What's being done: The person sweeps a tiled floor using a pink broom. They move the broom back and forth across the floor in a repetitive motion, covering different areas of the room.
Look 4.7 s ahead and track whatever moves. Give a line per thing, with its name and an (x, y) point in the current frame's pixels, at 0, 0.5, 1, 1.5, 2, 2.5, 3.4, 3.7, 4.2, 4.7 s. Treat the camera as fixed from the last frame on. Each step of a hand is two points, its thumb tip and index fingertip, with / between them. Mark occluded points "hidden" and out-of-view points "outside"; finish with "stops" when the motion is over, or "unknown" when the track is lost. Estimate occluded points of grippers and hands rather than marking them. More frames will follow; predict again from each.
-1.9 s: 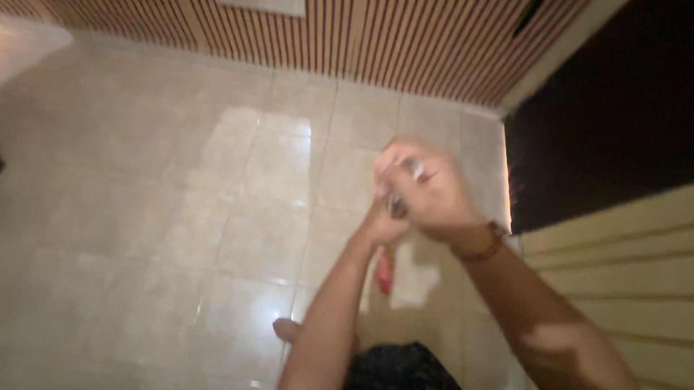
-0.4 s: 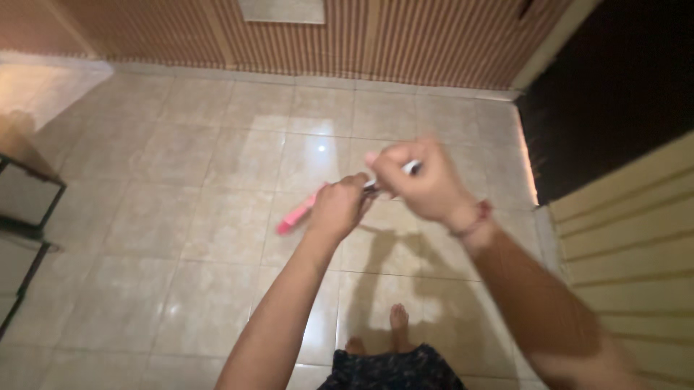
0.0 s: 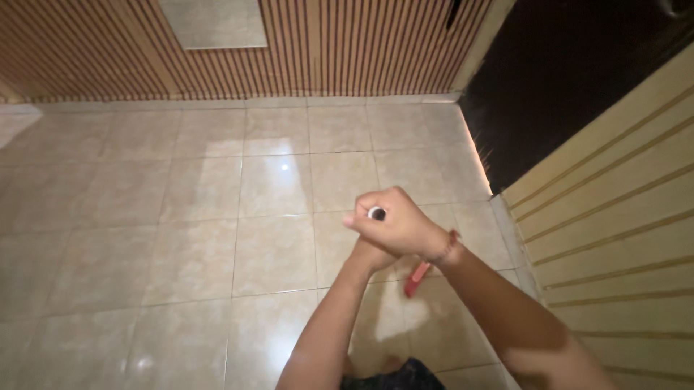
pink broom with long grey handle: (393, 241) (371, 201) (539, 220) (485, 202) (471, 186) (455, 161) (401, 147) (355, 134) (468, 92) (416, 118)
left hand: (414, 231)/(414, 211) (393, 226)/(392, 219) (544, 222)/(549, 209) (504, 217)/(502, 200) (503, 198)/(503, 188) (461, 174)/(455, 162) (415, 153)/(406, 138) (377, 145)/(374, 138) (480, 97)/(470, 45) (430, 125)/(424, 87)
right hand: (347, 222)/(367, 231) (415, 221)/(423, 235) (560, 185)/(581, 201) (547, 187)/(552, 206) (583, 149)/(590, 177) (461, 132)/(471, 149) (382, 112)/(396, 125) (405, 103)/(408, 112) (509, 35)/(517, 44) (453, 87)/(456, 97)

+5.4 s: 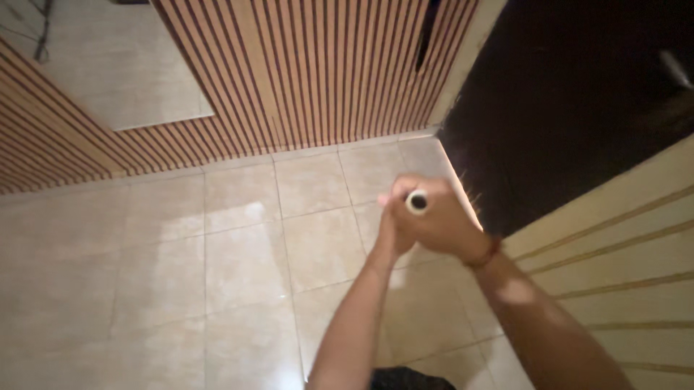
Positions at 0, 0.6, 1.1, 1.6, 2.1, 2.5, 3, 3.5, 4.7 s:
pink broom with long grey handle: (408, 219) (259, 250) (353, 242) (275, 264) (364, 293) (302, 335) (239, 364) outside outside
left hand: (426, 207)/(429, 199) (313, 245)/(316, 238) (389, 214)/(395, 204) (323, 266)/(321, 261) (393, 256)/(377, 234) (345, 307)/(343, 300) (282, 329)/(280, 324) outside/(162, 386) outside
right hand: (389, 200)/(398, 210) (307, 239)/(306, 248) (325, 240)/(338, 244) (314, 272)/(319, 276) (328, 281)/(337, 288) (326, 313)/(336, 334) outside outside outside

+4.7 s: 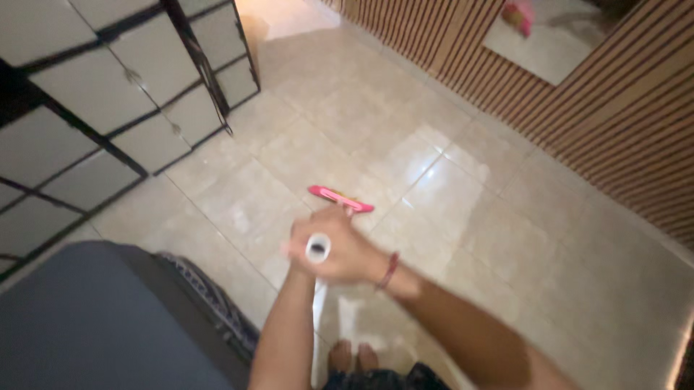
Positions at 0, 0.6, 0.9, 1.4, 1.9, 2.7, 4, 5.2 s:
pink broom with long grey handle: (330, 222) (290, 226) (319, 204) (324, 228) (332, 203) (317, 192) (578, 204) (558, 224)
left hand: (350, 217)/(355, 215) (325, 206)/(321, 214) (337, 193)/(337, 188) (359, 204)/(352, 212) (360, 199)/(357, 188) (345, 189)/(345, 180) (597, 238)/(591, 228) (556, 262)/(553, 259)
right hand: (285, 252)/(305, 254) (327, 140)/(335, 166) (274, 211)/(292, 220) (346, 119)/(357, 145) (311, 211)/(323, 219) (315, 165)/(326, 176) outside (673, 241)/(661, 257)

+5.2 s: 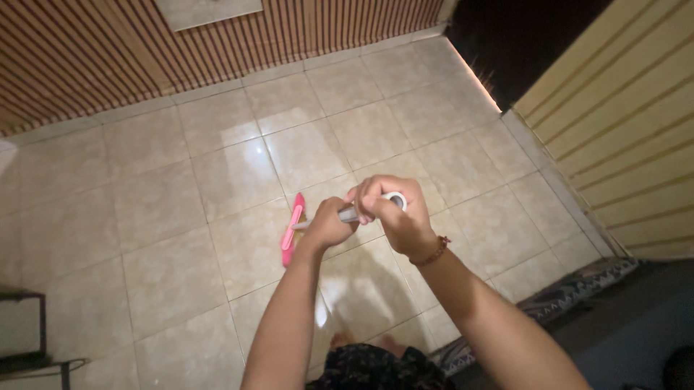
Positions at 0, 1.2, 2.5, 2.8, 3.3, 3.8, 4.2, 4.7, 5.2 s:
pink broom with long grey handle: (321, 221) (478, 230) (395, 222) (310, 207) (371, 182) (367, 184) (337, 176) (470, 159) (373, 147)
left hand: (360, 219)/(358, 216) (494, 221)/(492, 212) (430, 213)/(428, 199) (352, 208)/(346, 214) (409, 180)/(406, 180) (397, 182)/(393, 181) (372, 174)/(368, 179) (497, 149)/(498, 137) (395, 163)/(384, 161)
right hand: (366, 196)/(374, 213) (512, 190)/(516, 216) (397, 181)/(401, 202) (361, 186)/(361, 205) (461, 97)/(448, 133) (431, 135)/(424, 153) (406, 150)/(403, 169) (479, 115)/(479, 134) (413, 113)/(406, 131)

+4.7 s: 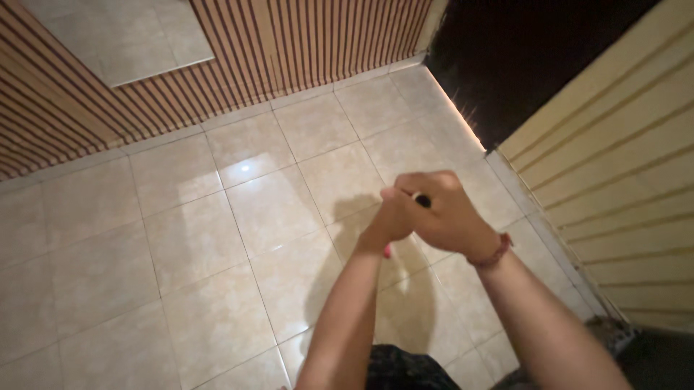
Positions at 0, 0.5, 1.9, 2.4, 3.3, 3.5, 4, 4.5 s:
pink broom with long grey handle: (399, 219) (303, 209) (262, 218) (370, 165) (476, 112) (458, 137) (348, 154) (416, 87)
left hand: (432, 196)/(432, 182) (337, 213)/(327, 210) (308, 209)/(307, 206) (399, 166)/(398, 150) (482, 117)/(473, 120) (475, 140)/(469, 121) (380, 161)/(374, 162) (426, 95)/(419, 88)
right hand: (387, 189)/(393, 205) (324, 186)/(321, 204) (336, 162)/(331, 180) (369, 152)/(379, 163) (553, 20)/(545, 47) (452, 113)/(466, 124) (419, 127)/(424, 144) (418, 21)/(430, 48)

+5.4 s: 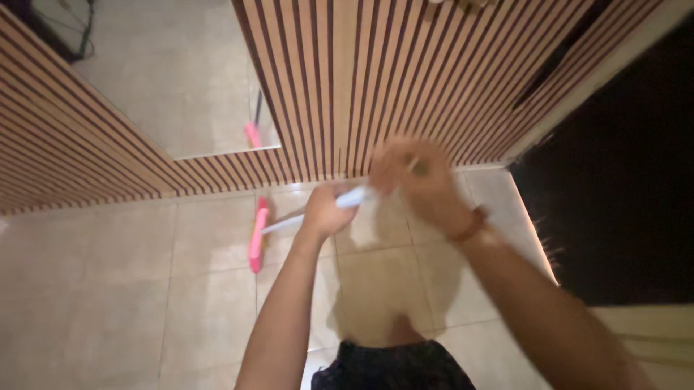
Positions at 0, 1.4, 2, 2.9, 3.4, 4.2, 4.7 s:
pink broom with long grey handle: (309, 216) (416, 177) (317, 205) (227, 252) (193, 291) (209, 302) (180, 339)
left hand: (356, 202)/(357, 200) (427, 181)/(423, 180) (340, 197)/(334, 193) (259, 245)/(247, 235) (217, 269)/(202, 264) (213, 262)/(218, 271) (212, 312)/(203, 314)
right hand: (386, 163)/(384, 178) (439, 121)/(444, 144) (361, 172)/(354, 177) (236, 240)/(245, 250) (100, 281)/(143, 286) (133, 282)/(182, 265) (232, 354)/(235, 329)

